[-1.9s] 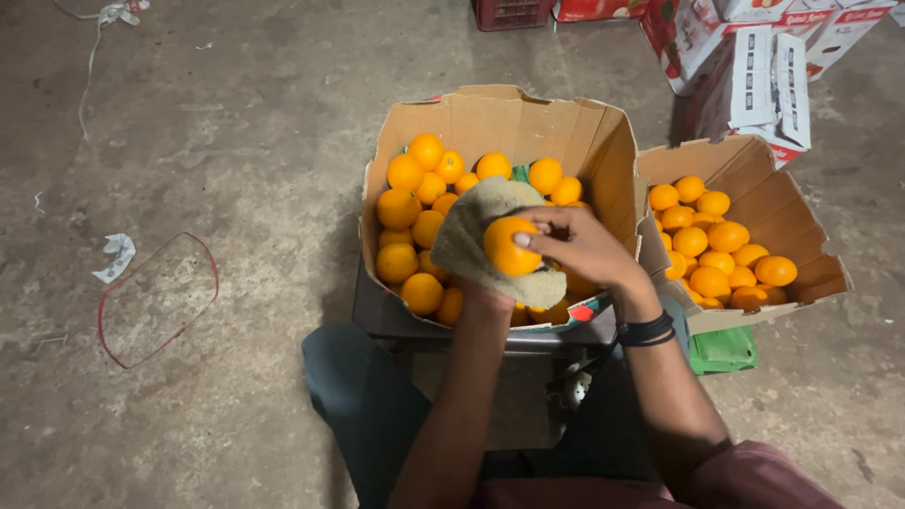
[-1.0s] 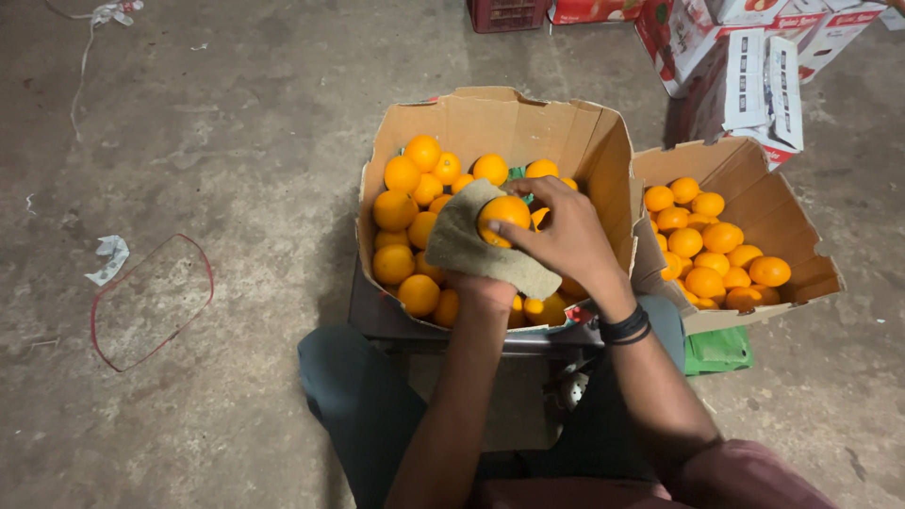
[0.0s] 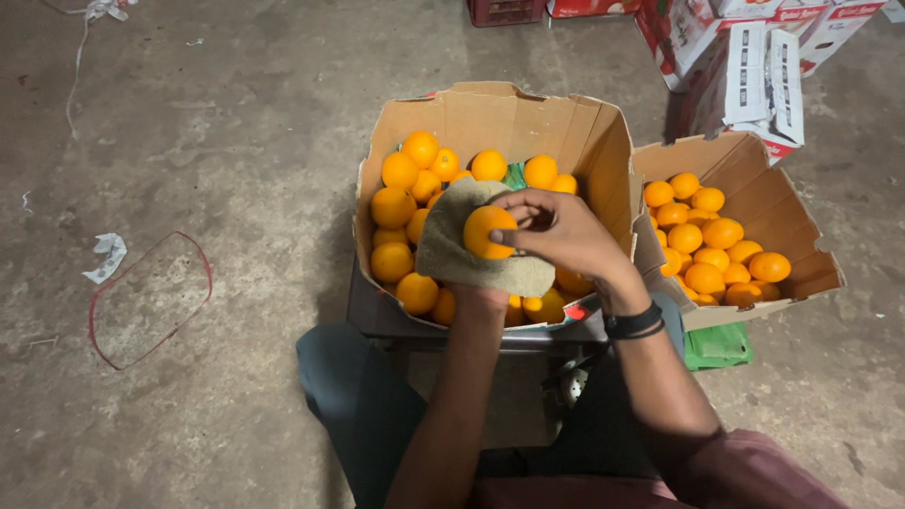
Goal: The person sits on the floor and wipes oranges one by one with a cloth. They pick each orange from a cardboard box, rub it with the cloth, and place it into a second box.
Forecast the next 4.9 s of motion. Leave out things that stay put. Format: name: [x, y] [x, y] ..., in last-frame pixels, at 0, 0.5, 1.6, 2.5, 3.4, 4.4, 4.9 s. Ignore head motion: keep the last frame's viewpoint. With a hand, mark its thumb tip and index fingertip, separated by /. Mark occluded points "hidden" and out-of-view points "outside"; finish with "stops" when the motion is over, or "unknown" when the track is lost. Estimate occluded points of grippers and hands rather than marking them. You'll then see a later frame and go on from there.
beige wiping cloth: [461, 240] [471, 245] [474, 245] [474, 244] [472, 245] [470, 241] [479, 237]
orange: [489, 232] [500, 224] [501, 219] [502, 227] [504, 226] [501, 221] [544, 205]
left hand: [460, 213]/[515, 196] [449, 217]/[491, 191] [453, 219]/[491, 194] [457, 213]/[497, 192] [443, 222]/[489, 194] [444, 223]/[477, 197] [443, 222]/[468, 202]
right hand: [499, 237]/[492, 211] [503, 244]/[499, 210] [502, 241]/[504, 196] [511, 217]/[510, 189] [509, 236]/[508, 207] [502, 232]/[508, 194] [536, 230]/[552, 184]

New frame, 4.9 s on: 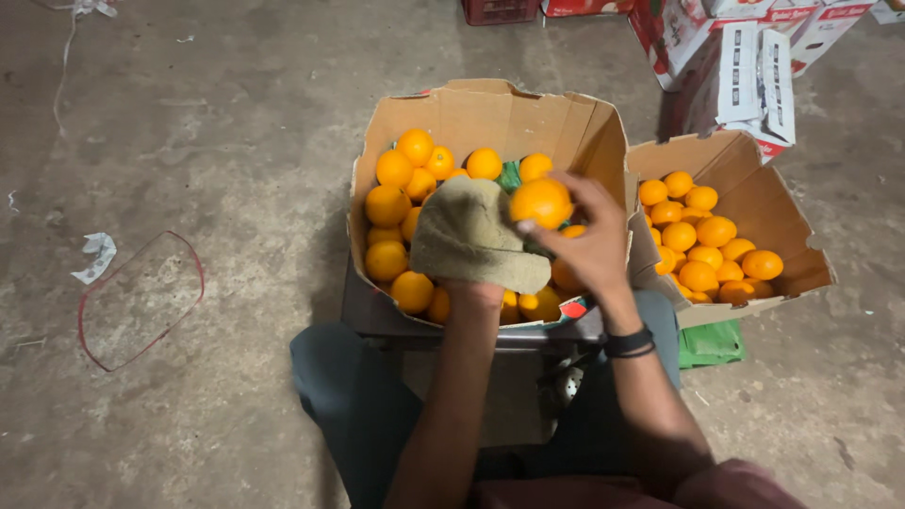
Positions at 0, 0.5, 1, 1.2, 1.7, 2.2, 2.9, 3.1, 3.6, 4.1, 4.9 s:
beige wiping cloth: [474, 236] [472, 242] [473, 261] [476, 261] [474, 258] [481, 255] [472, 255] [468, 248] [465, 246] [460, 244] [468, 248]
orange: [539, 204] [613, 230] [686, 256] stops
orange: [393, 168] [393, 168] [386, 169] [383, 170] [485, 196] [514, 211] [496, 234] [491, 222] [497, 224] [491, 222] [501, 228]
left hand: [438, 222]/[462, 201] [435, 227]/[457, 206] [433, 236]/[457, 210] [427, 258]/[460, 219] [440, 239]/[465, 219] [447, 235]/[478, 209] [446, 222]/[495, 204] [449, 228]/[478, 202] [433, 219]/[464, 193] [443, 215]/[471, 191] [453, 214]/[479, 191]
right hand: [531, 229]/[547, 183] [674, 155]/[716, 125] [388, 225]/[359, 190] [395, 230]/[373, 192] [492, 214]/[499, 182] [527, 240]/[514, 169] [508, 245]/[527, 195] [485, 250]/[488, 199] [489, 248]/[499, 201] [497, 236]/[507, 203] [500, 247]/[505, 205]

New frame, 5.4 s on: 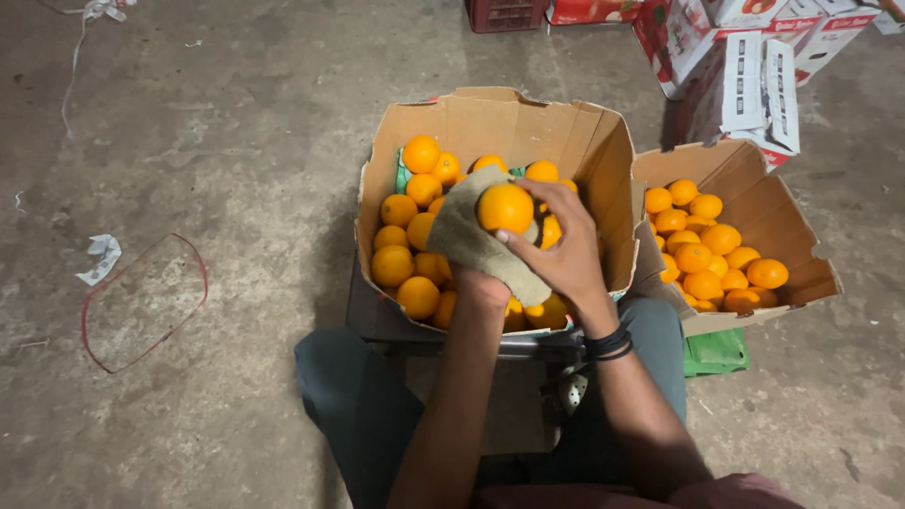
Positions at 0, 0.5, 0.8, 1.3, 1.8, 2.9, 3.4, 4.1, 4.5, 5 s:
beige wiping cloth: [475, 238] [478, 236] [465, 234] [457, 231] [469, 230] [470, 245] [479, 240] [484, 237] [481, 242] [475, 245]
orange: [505, 209] [510, 205] [506, 227] [494, 224] [503, 214] [490, 221] [515, 216] [518, 203] [517, 229] [510, 237]
left hand: [459, 208]/[491, 187] [452, 213]/[483, 188] [447, 216]/[479, 189] [442, 216]/[475, 189] [446, 215]/[482, 183] [446, 217]/[480, 191] [458, 213]/[493, 187] [463, 209]/[498, 183] [474, 207]/[507, 199] [464, 210]/[504, 197]
right hand: [503, 235]/[522, 187] [511, 241]/[515, 190] [496, 253]/[510, 197] [496, 254]/[503, 196] [501, 246]/[513, 187] [493, 262]/[506, 194] [508, 244]/[526, 184] [515, 234]/[527, 183] [523, 259]/[521, 203] [516, 265]/[515, 209]

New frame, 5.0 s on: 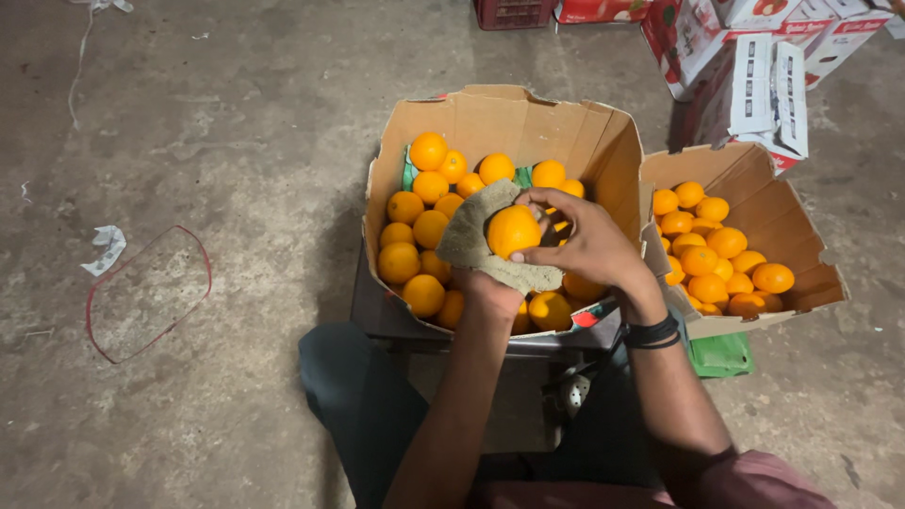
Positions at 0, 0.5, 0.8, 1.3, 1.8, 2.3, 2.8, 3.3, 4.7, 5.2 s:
beige wiping cloth: [478, 240] [472, 241] [475, 244] [467, 237] [478, 236] [486, 237] [486, 235] [484, 225] [498, 225] [492, 226]
orange: [513, 233] [509, 233] [516, 236] [506, 230] [509, 233] [519, 216] [521, 212] [526, 200] [631, 199] [791, 235]
left hand: [467, 206]/[508, 193] [463, 207]/[506, 188] [460, 221]/[495, 198] [457, 215]/[493, 192] [465, 210]/[513, 193] [464, 214]/[501, 187] [467, 207]/[508, 181] [462, 206]/[503, 177] [451, 221]/[486, 191] unknown
right hand: [519, 261]/[519, 205] [521, 243]/[525, 188] [516, 263]/[514, 216] [505, 256]/[520, 207] [520, 247]/[517, 191] [531, 245]/[528, 188] [524, 242]/[532, 164] [512, 230]/[534, 154] [622, 219]/[663, 164] [798, 231]/[766, 230]

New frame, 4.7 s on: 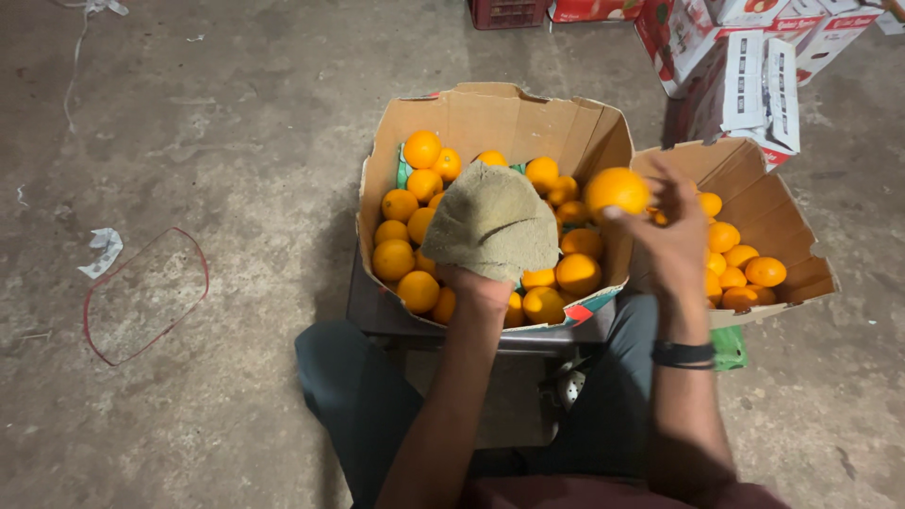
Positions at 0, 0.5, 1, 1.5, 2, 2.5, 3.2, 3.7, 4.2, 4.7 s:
beige wiping cloth: [489, 223] [483, 224] [477, 224] [471, 224] [472, 227] [473, 228] [471, 234] [466, 231] [461, 227] [465, 236]
orange: [617, 195] [781, 230] [741, 271] stops
yellowish orange: [543, 305] [543, 305] [543, 305] [543, 305] [542, 300] [550, 229] [502, 221] [500, 216] [498, 233] [500, 235]
right hand: [612, 216]/[651, 161] [788, 227]/[757, 226] [585, 202]/[586, 178] [549, 306]/[515, 285] [558, 287]/[533, 283] [562, 254]/[559, 210] [501, 255]/[493, 199] [507, 228]/[513, 188] [498, 219]/[492, 198] [505, 246]/[496, 215]

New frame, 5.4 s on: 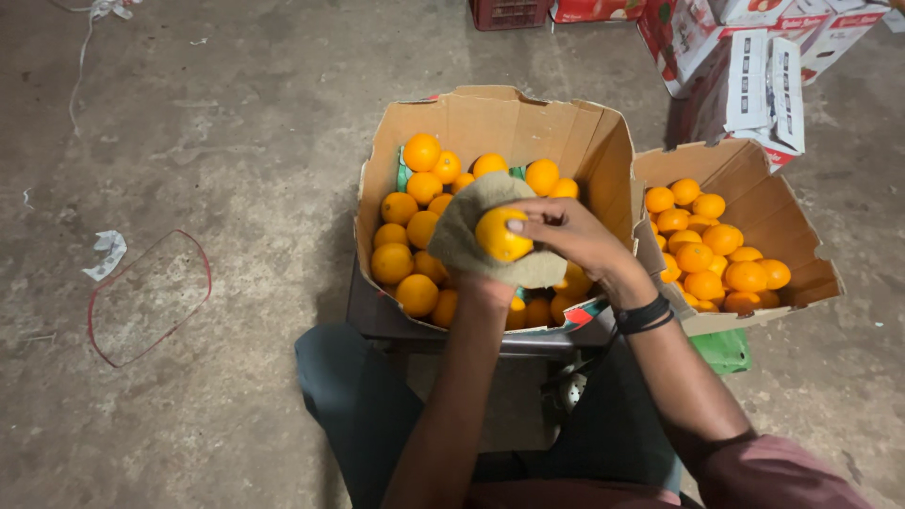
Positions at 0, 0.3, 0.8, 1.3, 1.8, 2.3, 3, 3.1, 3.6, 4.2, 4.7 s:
beige wiping cloth: [472, 233] [468, 224] [473, 219] [468, 211] [469, 218] [472, 219] [463, 222] [468, 224] [464, 222] [480, 221] [478, 221]
yellowish orange: [503, 233] [503, 210] [508, 199] [500, 226] [506, 194] [501, 195] [489, 220] [499, 208] [492, 214] [522, 189] [506, 192]
left hand: [455, 212]/[495, 193] [444, 210]/[473, 185] [442, 201]/[472, 171] [451, 203]/[486, 184] [446, 200]/[476, 169] [448, 201]/[477, 175] [444, 206]/[475, 176] [445, 203]/[476, 173] [444, 208]/[471, 178] [452, 204]/[480, 172] [449, 204]/[481, 173]
right hand: [511, 226]/[498, 211] [505, 228]/[509, 184] [517, 206]/[518, 174] [531, 212]/[504, 181] [501, 222]/[515, 163] [501, 227]/[520, 164] [490, 253]/[497, 194] [495, 237]/[509, 182] [494, 241]/[505, 186] [508, 220]/[534, 168] [508, 225]/[528, 176]

